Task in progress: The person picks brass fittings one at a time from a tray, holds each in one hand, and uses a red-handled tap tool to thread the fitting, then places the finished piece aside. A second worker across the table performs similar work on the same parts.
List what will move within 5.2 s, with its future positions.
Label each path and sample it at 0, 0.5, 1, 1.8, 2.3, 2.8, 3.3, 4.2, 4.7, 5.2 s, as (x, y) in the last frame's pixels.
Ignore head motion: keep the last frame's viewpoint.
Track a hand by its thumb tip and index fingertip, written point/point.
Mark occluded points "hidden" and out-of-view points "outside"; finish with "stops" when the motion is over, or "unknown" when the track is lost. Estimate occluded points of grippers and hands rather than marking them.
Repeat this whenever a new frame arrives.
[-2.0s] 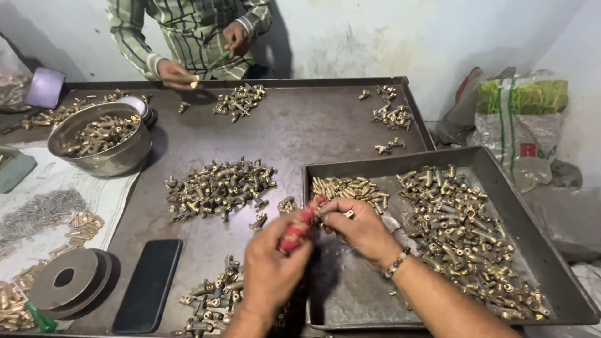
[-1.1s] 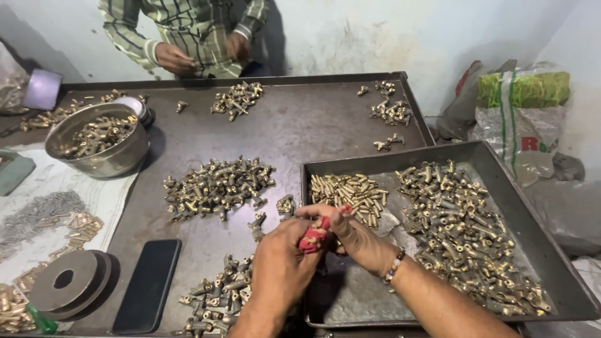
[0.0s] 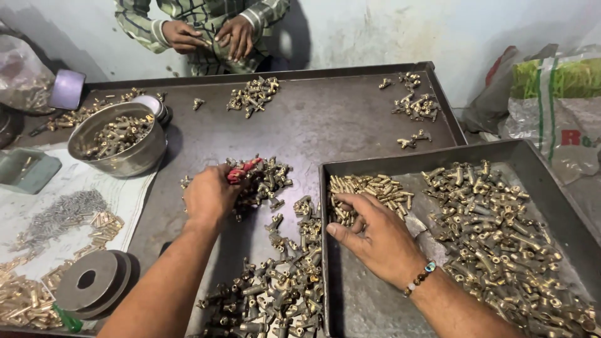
red cloth-wrapped tool: (242, 172) (269, 210) (300, 201) (312, 213) (317, 215) (334, 211) (322, 204) (338, 220) (353, 235) (357, 237)
small dark rag: hidden hidden hidden (337, 248) (339, 247) (348, 233) hidden hidden hidden hidden
brass fitting: hidden hidden (320, 218) hidden hidden hidden (368, 222) (378, 234) (379, 247) (380, 251)
left hand: (244, 180)/(230, 177) (273, 221)/(259, 217) (310, 222)/(307, 228) (330, 235)/(328, 232) (331, 238)/(329, 227) (339, 232)/(324, 230) (334, 216)/(330, 218) (342, 225)/(335, 215) (356, 251)/(345, 241) (366, 251)/(359, 227)
right hand: (330, 230)/(335, 193) (332, 232)/(333, 203) (323, 248)/(316, 193) (394, 223)/(407, 218) (388, 229)/(398, 223) (346, 244)/(338, 231) (346, 226)/(347, 228) (382, 185)/(337, 192) (384, 195)/(331, 204) (390, 194)/(332, 197)

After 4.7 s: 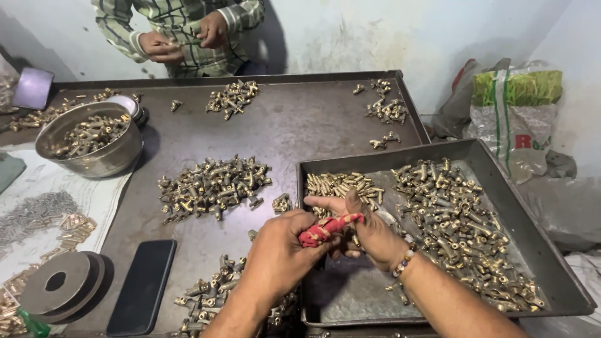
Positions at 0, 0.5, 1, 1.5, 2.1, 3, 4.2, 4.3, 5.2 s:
red cloth-wrapped tool: (328, 230) (331, 232) (250, 168) (253, 173) (258, 215) (330, 224) (302, 229) (299, 230) (228, 278)
brass fitting: hidden hidden hidden hidden hidden hidden (375, 257) (360, 255) (276, 274)
left hand: (331, 244)/(320, 236) (340, 245)/(333, 223) (251, 181)/(241, 176) (247, 182)/(242, 172) (257, 230)/(254, 224) (332, 238)/(324, 227) (314, 243)/(320, 258) (311, 247)/(315, 257) (240, 291)/(226, 282)
right hand: (354, 191)/(308, 203) (360, 190)/(309, 197) (336, 225)/(339, 198) (343, 218)/(344, 203) (335, 227)/(332, 208) (358, 234)/(365, 224) (341, 254)/(347, 249) (329, 253)/(334, 251) (283, 238)/(260, 254)

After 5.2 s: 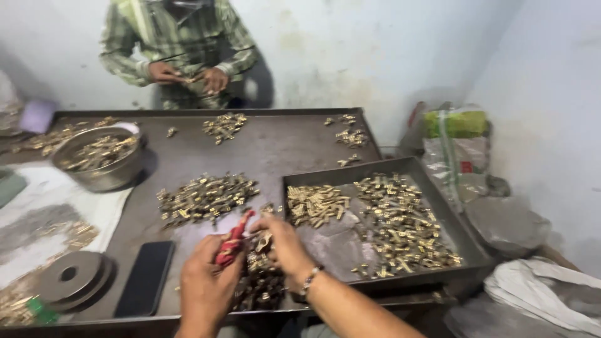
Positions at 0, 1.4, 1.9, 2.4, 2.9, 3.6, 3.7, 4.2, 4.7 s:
red cloth-wrapped tool: (233, 241) (192, 208) (195, 201) (205, 214) (226, 222) (252, 212) (251, 217) (225, 221) (240, 223)
brass fitting: hidden hidden hidden (252, 214) (266, 216) (287, 219) (284, 224) (287, 221) (278, 227)
left hand: (241, 250)/(231, 245) (187, 220)/(186, 213) (203, 205)/(190, 208) (218, 217)/(212, 223) (237, 232)/(235, 231) (258, 222)/(258, 224) (258, 225)/(258, 230) (239, 223)/(240, 236) (249, 228)/(245, 221)
right hand: (271, 217)/(254, 230) (256, 232)/(255, 216) (250, 224)/(232, 225) (249, 219)/(248, 210) (315, 221)/(321, 214) (265, 224)/(267, 220) (265, 226)/(267, 224) (263, 224)/(269, 224) (279, 205)/(264, 217)

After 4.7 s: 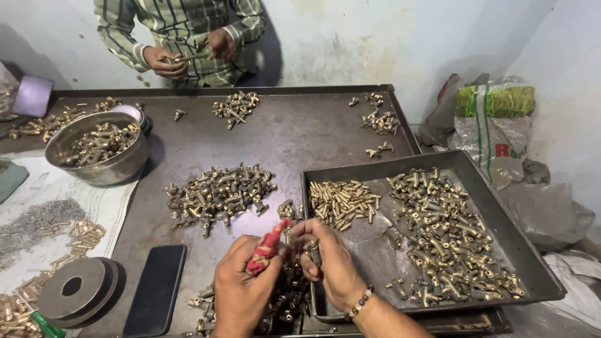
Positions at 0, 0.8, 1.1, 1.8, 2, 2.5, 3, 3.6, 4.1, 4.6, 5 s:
red cloth-wrapped tool: (267, 249) (294, 264) (282, 249) (224, 216) (235, 246) (235, 229) (273, 227) (286, 233) (282, 222) (245, 227) (267, 251)
small dark rag: hidden hidden hidden hidden hidden hidden (297, 264) (300, 251) (302, 238) hidden hidden
brass fitting: hidden hidden hidden hidden hidden (268, 243) hidden hidden hidden (310, 243) (303, 254)
left hand: (279, 255)/(273, 247) (298, 269)/(296, 249) (279, 263)/(280, 243) (221, 229)/(216, 218) (242, 259)/(226, 253) (251, 236)/(255, 238) (289, 242)/(290, 240) (300, 251)/(296, 246) (290, 235)/(284, 226) (264, 239)/(262, 236) (281, 257)/(269, 240)
right hand: (315, 225)/(296, 239) (311, 262)/(286, 213) (294, 270)/(295, 205) (298, 240)/(300, 216) (296, 242)/(296, 225) (268, 272)/(266, 232) (343, 222)/(343, 213) (352, 232)/(348, 224) (299, 245)/(297, 237) (284, 246)/(290, 242) (296, 237)/(287, 232)

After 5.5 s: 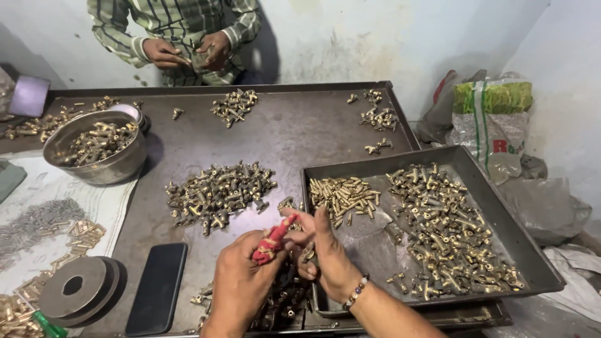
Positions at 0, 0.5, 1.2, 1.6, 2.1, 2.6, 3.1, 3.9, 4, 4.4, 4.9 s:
red cloth-wrapped tool: (272, 241) (287, 251) (212, 197) (210, 193) (219, 207) (252, 251) (270, 225) (276, 232) (281, 229) (284, 224) (293, 238)
small dark rag: hidden hidden hidden hidden hidden hidden hidden (303, 260) (311, 247) (303, 257) hidden
brass fitting: hidden hidden hidden hidden hidden hidden (299, 231) hidden hidden hidden (326, 242)
small brass pin: hidden hidden hidden hidden hidden hidden hidden hidden (326, 222) (310, 240) (308, 243)
left hand: (284, 250)/(273, 246) (293, 265)/(289, 251) (209, 211)/(209, 203) (212, 202)/(200, 198) (225, 221)/(210, 209) (252, 266)/(246, 258) (285, 233)/(291, 240) (295, 249)/(290, 246) (303, 241)/(295, 241) (301, 235)/(301, 240) (304, 252)/(303, 241)
right hand: (323, 209)/(284, 215) (299, 275)/(293, 200) (315, 233)/(322, 205) (310, 238)/(310, 221) (308, 237)/(307, 223) (306, 238)/(306, 223) (303, 241)/(294, 223) (345, 221)/(345, 220) (334, 218)/(332, 219) (316, 245)/(315, 238) (316, 241)/(312, 233)

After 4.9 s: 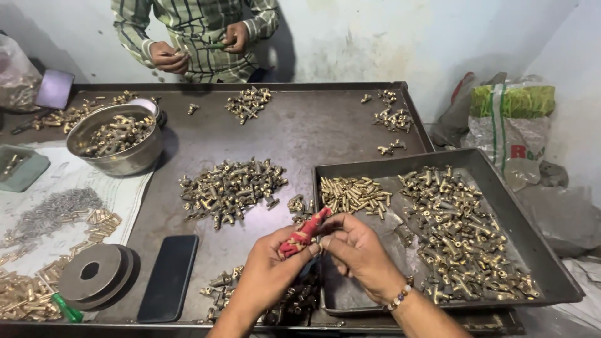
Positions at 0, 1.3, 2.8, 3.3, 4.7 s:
red cloth-wrapped tool: (303, 235) (318, 251) (255, 189) (268, 248) (326, 220)
left hand: (314, 250)/(313, 238) (321, 264)/(311, 261) (252, 202)/(246, 191) (261, 261)/(253, 255) (336, 236)/(334, 221)
right hand: (326, 238)/(322, 231) (327, 242)/(320, 204) (336, 229)/(339, 215) (327, 238)/(327, 228) (343, 244)/(339, 245)

